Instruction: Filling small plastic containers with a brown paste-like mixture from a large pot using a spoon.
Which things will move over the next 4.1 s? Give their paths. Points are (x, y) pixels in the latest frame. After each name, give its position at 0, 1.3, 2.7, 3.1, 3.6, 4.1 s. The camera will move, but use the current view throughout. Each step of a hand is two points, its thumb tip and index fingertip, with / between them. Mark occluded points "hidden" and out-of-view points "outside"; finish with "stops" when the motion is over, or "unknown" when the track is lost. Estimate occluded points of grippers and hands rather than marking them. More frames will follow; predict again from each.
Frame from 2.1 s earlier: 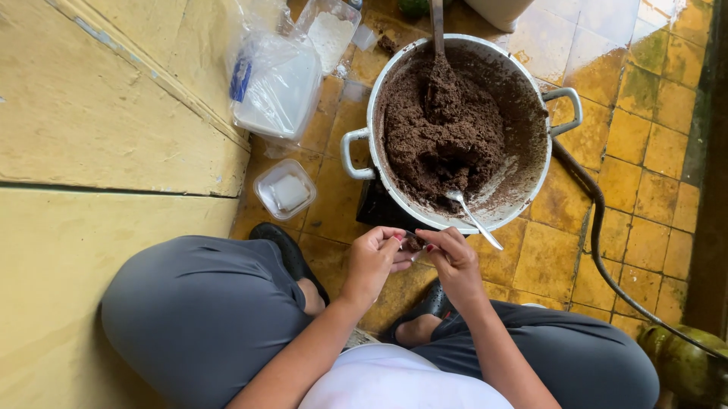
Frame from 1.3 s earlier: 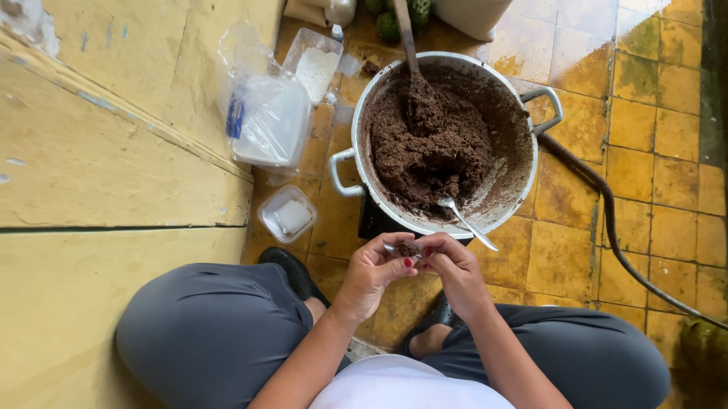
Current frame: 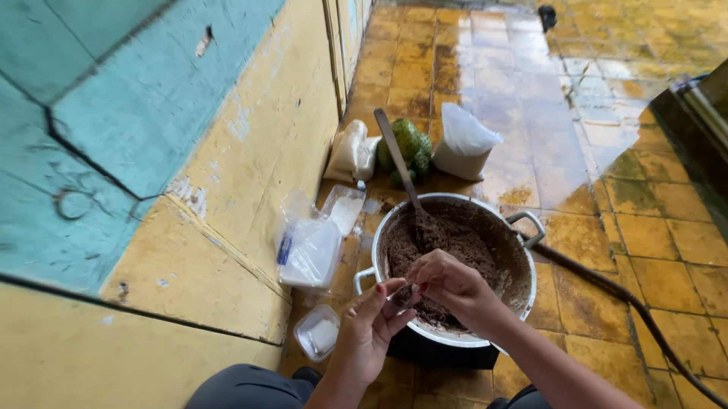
small clear plastic packet of brown paste: (403, 295) (410, 307) (422, 328) (422, 325) (421, 323) (423, 319)
left hand: (388, 291)/(404, 282) (415, 317)/(418, 295) (414, 333)/(426, 314) (420, 331)/(430, 312) (420, 330)/(430, 307) (416, 322)/(421, 301)
right hand: (423, 288)/(418, 286) (433, 319)/(429, 311) (431, 321)/(405, 300) (432, 318)/(402, 297) (428, 315)/(412, 291) (430, 312)/(413, 293)

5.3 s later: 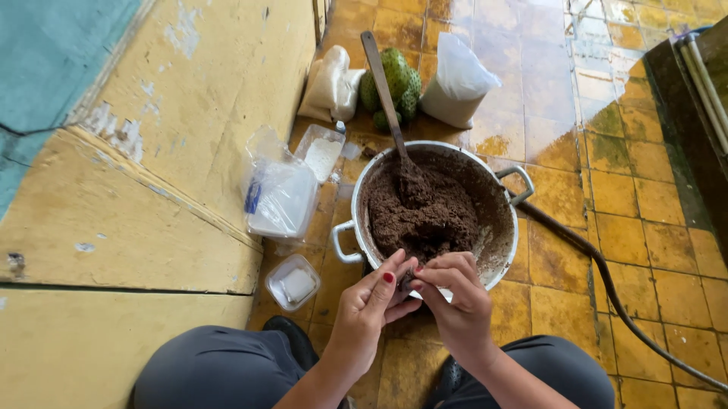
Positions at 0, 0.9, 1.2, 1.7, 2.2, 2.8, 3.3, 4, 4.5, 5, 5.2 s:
small clear plastic packet of brown paste: (407, 279) (419, 298) (424, 303) (425, 309) (416, 289) stops
left hand: (391, 275)/(401, 249) (408, 285)/(416, 283) (412, 291)/(415, 290) (416, 295)/(416, 293) (406, 289)/(409, 275) (408, 290)/(410, 277) (407, 292)/(409, 282) (408, 294)/(412, 283) (407, 289)/(408, 276) (408, 292)/(412, 283) (407, 291)/(410, 283)
right hand: (414, 283)/(417, 276) (432, 289)/(431, 287) (432, 290)/(431, 287) (434, 293)/(432, 291) (425, 302)/(424, 284) (430, 300)/(431, 284) (425, 295)/(425, 285) (436, 288)/(421, 271) (436, 284)/(431, 280) (429, 292)/(430, 283) (430, 291)/(432, 282)

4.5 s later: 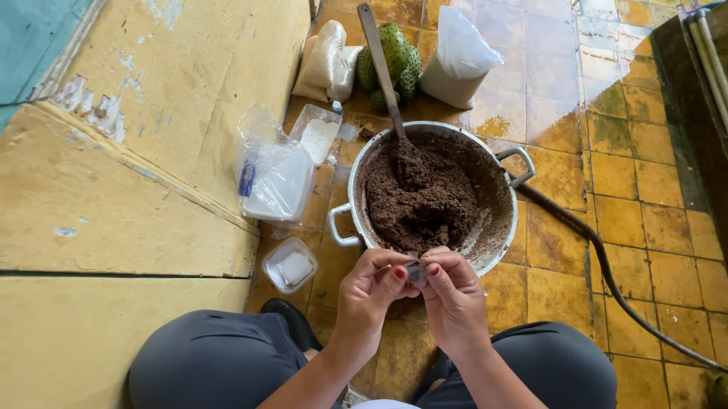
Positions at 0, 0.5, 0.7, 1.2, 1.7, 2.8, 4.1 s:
left hand: (406, 276)/(406, 262) (406, 278)/(410, 269) (405, 277)/(409, 269) (410, 282)/(412, 269) (407, 278)/(411, 266) (414, 287)/(410, 274) (413, 290)/(417, 278)
right hand: (435, 270)/(430, 266) (427, 278)/(428, 269) (429, 277)/(431, 268) (426, 282)/(427, 273) (429, 282)/(433, 272) (431, 284)/(432, 273) (427, 291)/(427, 279)

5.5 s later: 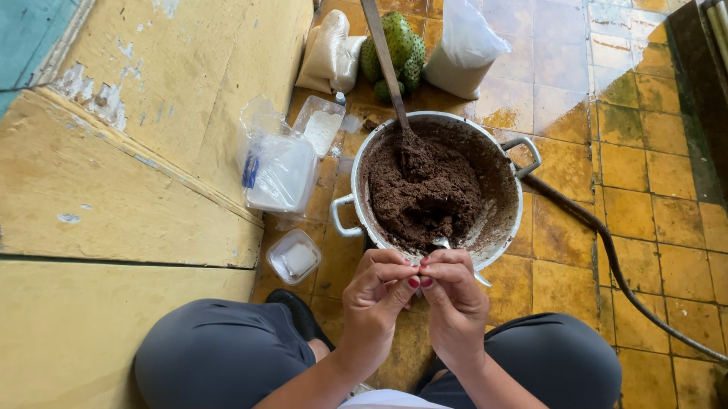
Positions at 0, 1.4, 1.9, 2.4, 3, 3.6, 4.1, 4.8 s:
small clear plastic packet of brown paste: (419, 278) (422, 271) (413, 264) (361, 234) (365, 233) (421, 266) (432, 258) (439, 253)
left hand: (416, 282)/(416, 277) (414, 277)/(419, 268) (402, 266)/(407, 255) (348, 234)/(352, 219) (351, 234)/(355, 219) (410, 261)/(414, 248) (386, 248)/(389, 228) (402, 270)/(393, 278)
right hand: (425, 280)/(423, 276) (431, 281)/(442, 267) (434, 263)/(428, 239) (401, 291)/(410, 258) (395, 308)/(399, 282) (435, 258)/(424, 242) (443, 256)/(435, 248) (455, 253)/(447, 244)

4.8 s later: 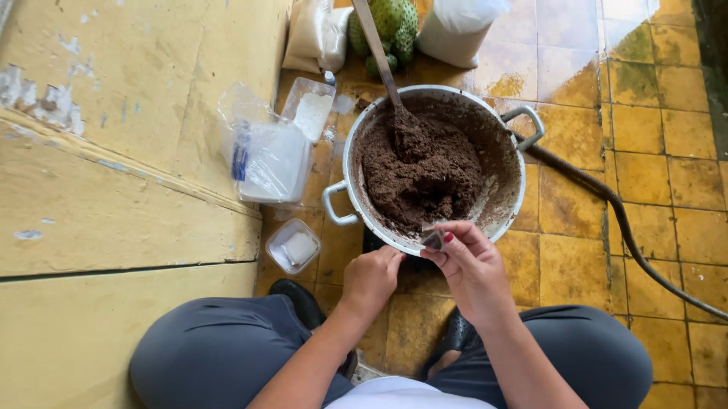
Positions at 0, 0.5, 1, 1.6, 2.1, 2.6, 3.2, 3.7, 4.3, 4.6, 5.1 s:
small clear plastic packet of brown paste: (432, 240) (412, 254) (412, 264) (408, 262) (415, 264) (413, 271) stops
left hand: (398, 257)/(390, 265) (407, 259)/(408, 246) (406, 268)/(408, 260) (390, 257)/(401, 249) (408, 272)/(412, 258) (407, 278)/(410, 267) (409, 281)/(411, 270) (409, 284)/(409, 277) (409, 285)/(408, 281) (411, 286)/(409, 283) (405, 276)/(405, 270)
right hand: (449, 239)/(441, 230) (427, 257)/(421, 249) (422, 269)/(422, 261) (427, 260)/(423, 255) (425, 273)/(421, 256) (424, 277)/(420, 266) (425, 280)/(424, 270) (424, 282)/(421, 274) (424, 283)/(420, 276) (422, 284)/(419, 277) (426, 278)/(416, 265)

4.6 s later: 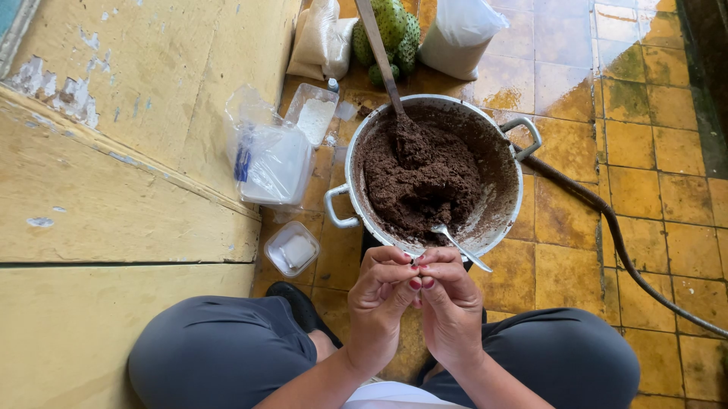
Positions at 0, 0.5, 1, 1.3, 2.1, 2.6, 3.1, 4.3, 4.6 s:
small clear plastic packet of brown paste: (416, 269) (417, 270) (423, 262) (530, 252) hidden hidden hidden hidden hidden
left hand: (417, 283)/(415, 281) (411, 274)/(412, 268) (417, 278)/(414, 264) (385, 268)/(385, 250) (330, 239)/(324, 232) (374, 263)/(368, 232) (387, 302)/(413, 261) (280, 255)/(269, 263) (275, 259)/(274, 264)
right hand: (428, 282)/(425, 275) (432, 276)/(422, 263) (439, 261)/(435, 250) (551, 269)/(549, 246) (591, 400)/(601, 388) (650, 327)/(651, 316) (546, 323)/(539, 306) (510, 308)/(492, 294) (510, 320)/(489, 296)

